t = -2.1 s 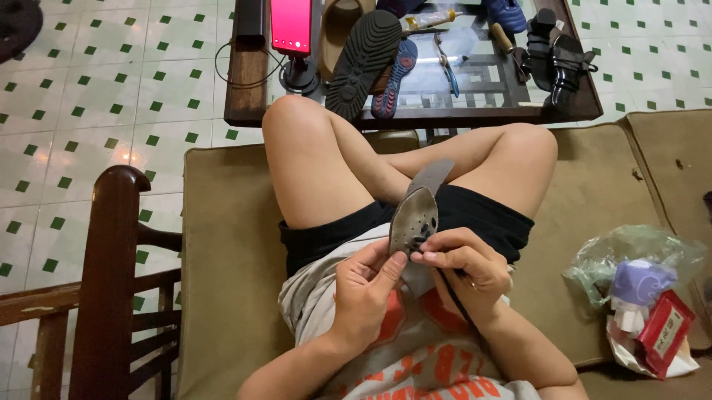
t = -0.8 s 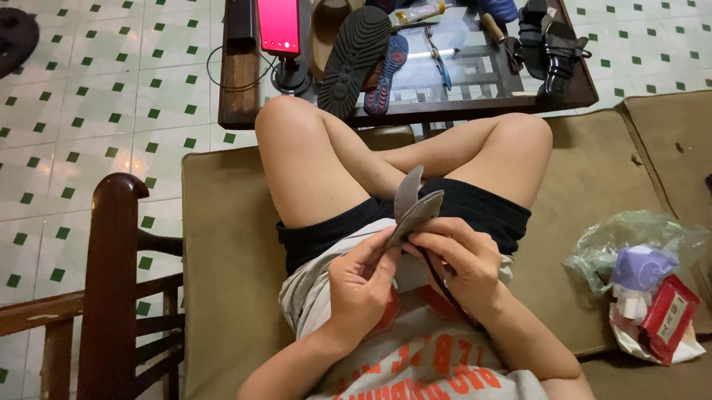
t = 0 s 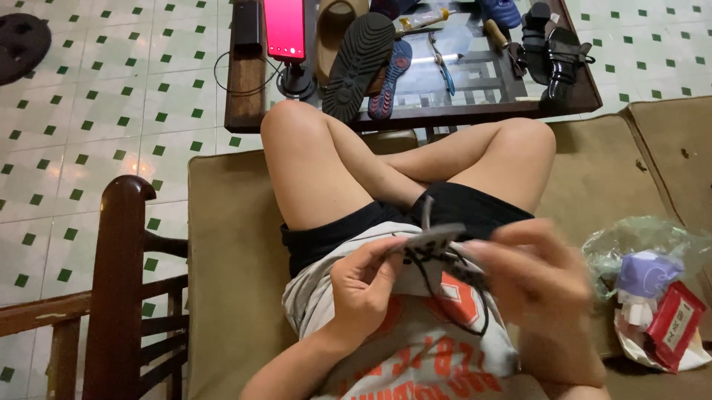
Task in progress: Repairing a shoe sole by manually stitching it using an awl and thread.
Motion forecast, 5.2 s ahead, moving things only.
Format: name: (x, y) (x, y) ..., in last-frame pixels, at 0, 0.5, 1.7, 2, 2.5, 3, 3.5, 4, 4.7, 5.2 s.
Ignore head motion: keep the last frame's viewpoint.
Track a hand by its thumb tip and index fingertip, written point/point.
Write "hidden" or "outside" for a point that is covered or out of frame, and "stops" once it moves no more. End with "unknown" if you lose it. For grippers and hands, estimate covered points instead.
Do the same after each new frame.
grey perforated insole with attached flaps: (428, 240) (434, 273) (425, 262) (421, 255) (420, 263) (396, 234) (385, 214) (377, 201) (364, 199) (384, 243)
black lace: (462, 317) (429, 315) (420, 297) (395, 202) (404, 189) (380, 260) (380, 205) (381, 209) (367, 259) (356, 286)
left hand: (397, 257)/(404, 245) (402, 262)/(406, 258) (391, 247)/(399, 247) (388, 238)/(397, 237) (394, 242)/(400, 240) (367, 204)/(369, 201) (361, 196)/(360, 190) (350, 197)/(354, 195) (334, 205)/(338, 197) (365, 221)/(368, 215)
right hand: (489, 242)/(472, 244) (412, 252)/(413, 254) (396, 217)/(405, 226) (402, 184)/(384, 189) (411, 148)/(412, 156) (443, 243)/(426, 222) (415, 236)/(413, 206) (426, 283)/(412, 225) (433, 369)/(381, 340) (431, 195)/(412, 186)

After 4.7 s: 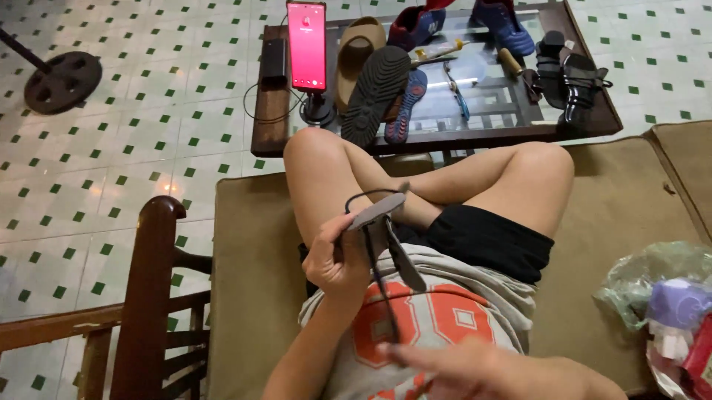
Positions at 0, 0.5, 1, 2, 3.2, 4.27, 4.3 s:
grey perforated insole with attached flaps: (376, 220) (396, 263) (422, 290) (420, 299) (428, 297) stops
black lace: (378, 278) (369, 304) (384, 306) (399, 266) (408, 294) (410, 256) (410, 254)
left hand: (348, 226)/(352, 218) (378, 242)/(381, 236) (397, 265)/(400, 263) (398, 273)/(402, 271) (405, 276)/(410, 270) stops
right hand: (442, 390)/(391, 358) (439, 217)/(421, 209) (397, 248)/(399, 251) (401, 241)/(401, 245) (411, 254)/(404, 253) (410, 240)/(401, 249) (410, 237)/(401, 244)

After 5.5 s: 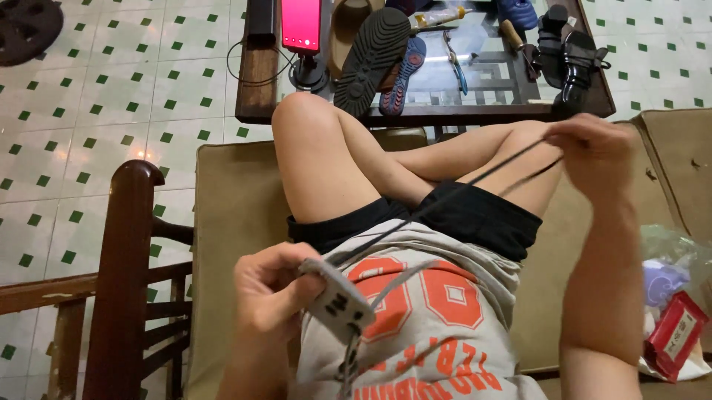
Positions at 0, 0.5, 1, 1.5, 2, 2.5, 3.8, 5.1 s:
grey perforated insole with attached flaps: (336, 302) (301, 322) (406, 262) (420, 266) (430, 258) (431, 259) (424, 271) (445, 275)
black lace: (439, 202) (472, 222) (562, 165) (455, 227) (436, 210) (417, 221) hidden hidden
left hand: (317, 277)/(321, 275) (280, 296)/(291, 303) (384, 241)/(387, 222) (407, 244)/(411, 238) (407, 255)/(413, 230) (411, 252)/(418, 232) (418, 246)/(409, 234) (418, 256)/(421, 252)
right hand: (549, 130)/(546, 134) (666, 159)/(661, 160) (693, 140)/(693, 133) (503, 172)/(504, 172) (448, 202)/(432, 212) (441, 219)/(427, 215) (429, 268)/(416, 257) (429, 279)/(431, 238)

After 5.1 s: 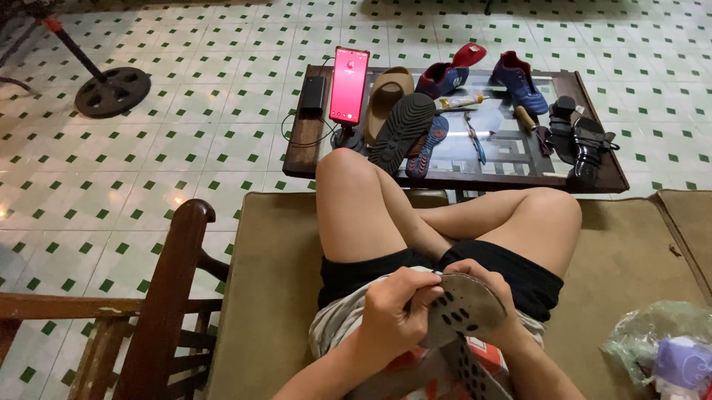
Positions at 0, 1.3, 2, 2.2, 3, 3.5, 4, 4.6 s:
grey perforated insole with attached flaps: (458, 309) (451, 315) (442, 313) (433, 301) (446, 277) (435, 281) (431, 292) (422, 287)
black lace: hidden hidden hidden hidden hidden hidden (429, 298) (401, 290)
left hand: (435, 285)/(437, 281) (424, 289)/(423, 286) (417, 290)/(414, 287) (407, 279)/(402, 276) (427, 294)/(427, 289) (409, 319)/(422, 312) (393, 265)/(398, 244) (402, 260)/(416, 260)
right hand: (445, 315)/(447, 279) (436, 298)/(432, 288) (435, 291)/(422, 288) (510, 290)/(420, 281) (441, 261)/(447, 278) (420, 272)/(418, 278) (430, 260)/(434, 268) (511, 218)/(492, 208)

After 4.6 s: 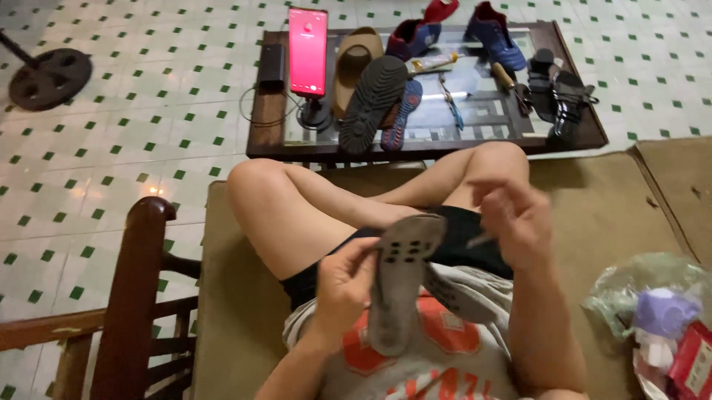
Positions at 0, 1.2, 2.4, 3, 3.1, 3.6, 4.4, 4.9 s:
grey perforated insole with attached flaps: (400, 278) (365, 263) (405, 291) (412, 290) (411, 289) (409, 285) stops
black lace: (378, 283) (351, 285) (382, 291) (386, 294) (386, 294) (387, 297) (396, 295) (382, 290)
metal tweezers: (483, 238) (524, 229) (454, 291) (460, 293) (459, 292) (457, 282) (451, 281) (450, 284)
left hand: (376, 251)/(392, 249) (333, 249)/(343, 226) (377, 261)/(395, 252) (380, 262)/(398, 243) (377, 265)/(397, 243) (377, 266)/(392, 247) (373, 261)/(390, 248) (371, 261)/(387, 245)
right hand: (492, 196)/(471, 184) (521, 218)/(501, 226) (448, 306)/(429, 286) (455, 300)/(438, 290) (452, 302)/(436, 290) (456, 298)/(440, 278) (458, 296)/(439, 279) (455, 302)/(436, 278)

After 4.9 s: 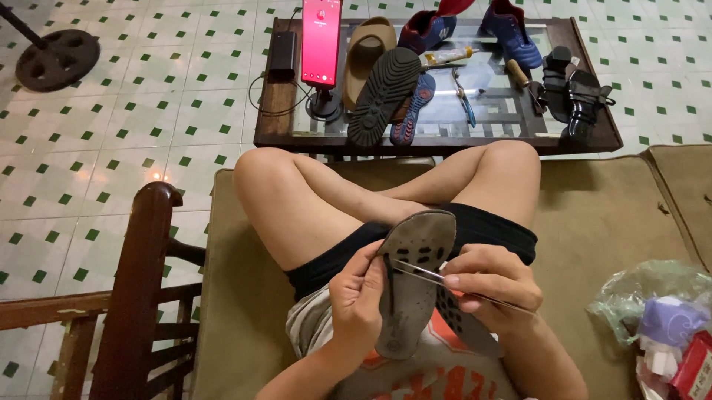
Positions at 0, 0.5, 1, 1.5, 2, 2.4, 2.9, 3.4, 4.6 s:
black lace: (390, 289) (389, 296) (409, 308) (395, 302) (414, 304) (398, 306) (406, 306) (395, 306) (406, 330)
right hand: (467, 305)/(448, 280) (458, 301)/(441, 280) (466, 300)/(450, 288) (454, 296)/(436, 280) (469, 303)/(453, 286) (456, 299)/(439, 283) (470, 307)/(452, 290) (458, 295)/(440, 281) (470, 302)/(452, 299)

